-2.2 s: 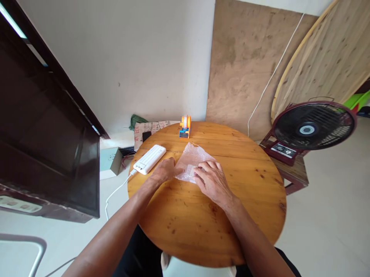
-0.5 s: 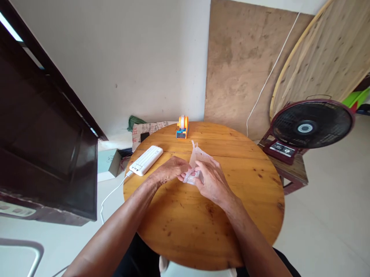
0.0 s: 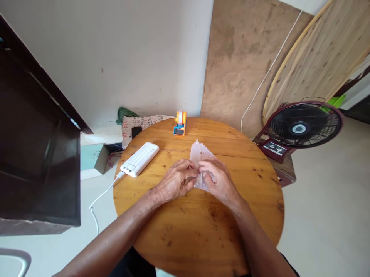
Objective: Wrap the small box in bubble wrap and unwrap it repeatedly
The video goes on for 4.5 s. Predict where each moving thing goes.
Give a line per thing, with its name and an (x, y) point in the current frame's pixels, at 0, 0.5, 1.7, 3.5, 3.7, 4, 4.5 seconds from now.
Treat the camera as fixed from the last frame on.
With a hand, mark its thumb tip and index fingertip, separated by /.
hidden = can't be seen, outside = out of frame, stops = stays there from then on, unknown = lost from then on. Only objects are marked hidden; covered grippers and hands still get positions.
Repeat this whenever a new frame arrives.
translucent bubble wrap sheet: (201, 162) (200, 167) (192, 164) stops
left hand: (194, 180)/(200, 177) (194, 181)/(201, 178) (193, 182)/(199, 178) (194, 181)/(191, 152) (193, 180)/(189, 150) (193, 180)/(190, 150) (192, 180)/(201, 174)
right hand: (208, 173)/(198, 169) (211, 175)/(223, 157) (198, 168)/(197, 175) (190, 157)/(196, 158) (189, 158)/(193, 156) (196, 152)/(198, 157) (197, 150)/(197, 154)

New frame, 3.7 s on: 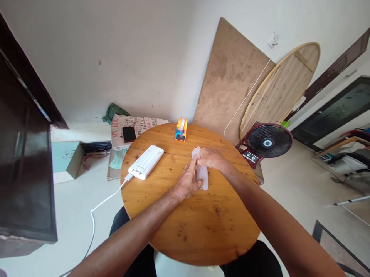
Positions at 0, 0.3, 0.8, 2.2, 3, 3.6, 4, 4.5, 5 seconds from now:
left hand: (201, 182)/(196, 156) (201, 182)/(198, 156) (200, 182)/(208, 176) stops
right hand: (197, 162)/(198, 160) (202, 157)/(203, 161) (202, 156)/(203, 159) (208, 158)/(207, 159) (206, 154)/(203, 155) (204, 155)/(205, 158) (203, 146)/(201, 149) (209, 153)/(207, 149) (205, 152)/(199, 147)

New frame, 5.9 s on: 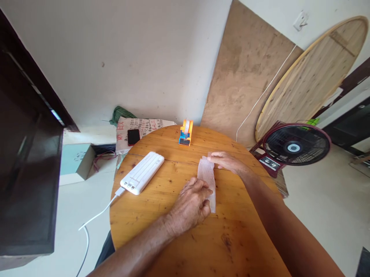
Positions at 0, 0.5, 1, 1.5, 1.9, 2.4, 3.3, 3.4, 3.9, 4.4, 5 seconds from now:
translucent bubble wrap sheet: (207, 180) (207, 181) (208, 178) (209, 182) (208, 194) (207, 200) (206, 204) (207, 202) (204, 197) (207, 202) (205, 203)
left hand: (206, 202)/(215, 197) (205, 201)/(214, 198) (204, 201)/(212, 192) (204, 199)/(212, 188) (203, 196)/(200, 176) (202, 202)/(206, 202) (202, 209)/(209, 200) (206, 210)/(208, 198) (207, 191)/(202, 191) (217, 207)/(215, 193) (212, 195)/(210, 186)
right hand: (208, 159)/(212, 163) (206, 162)/(210, 165) (208, 158)/(210, 150) (213, 170)/(217, 151) (215, 190)/(219, 167) (212, 209)/(215, 187) (216, 216)/(208, 204) (216, 211)/(209, 201) (212, 213)/(214, 175) (211, 204)/(214, 177) (212, 198)/(216, 176)

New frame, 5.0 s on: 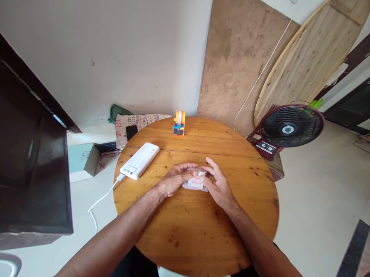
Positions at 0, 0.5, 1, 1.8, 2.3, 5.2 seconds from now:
translucent bubble wrap sheet: (195, 181) (194, 179) (195, 180) (193, 176) (194, 175) (202, 175)
small white box with red print: (196, 180) (195, 178) (196, 177) (194, 174) (196, 174) (203, 168)
smartphone in red case: (132, 132) (132, 132) (132, 132) (132, 132) (132, 132) (123, 112)
left hand: (199, 172)/(199, 167) (198, 171)/(199, 167) (197, 167)/(200, 165) (195, 163)/(196, 158) (196, 163)/(193, 155) (125, 119)/(121, 115)
right hand: (201, 177)/(206, 158) (201, 175)/(202, 162) (201, 175)/(197, 169) (202, 184)/(203, 161) (198, 183)/(199, 161) unknown

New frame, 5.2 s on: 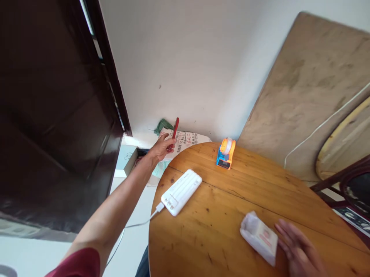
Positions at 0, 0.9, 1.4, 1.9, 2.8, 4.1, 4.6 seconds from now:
smartphone in red case: (175, 132) (269, 200) (255, 205) (257, 207) (264, 213) stops
left hand: (176, 141)/(173, 135) (283, 223)/(254, 186) (253, 204)/(266, 204) (250, 202)/(266, 205) (256, 202)/(270, 206) (258, 202)/(268, 203) (254, 200)/(266, 202)

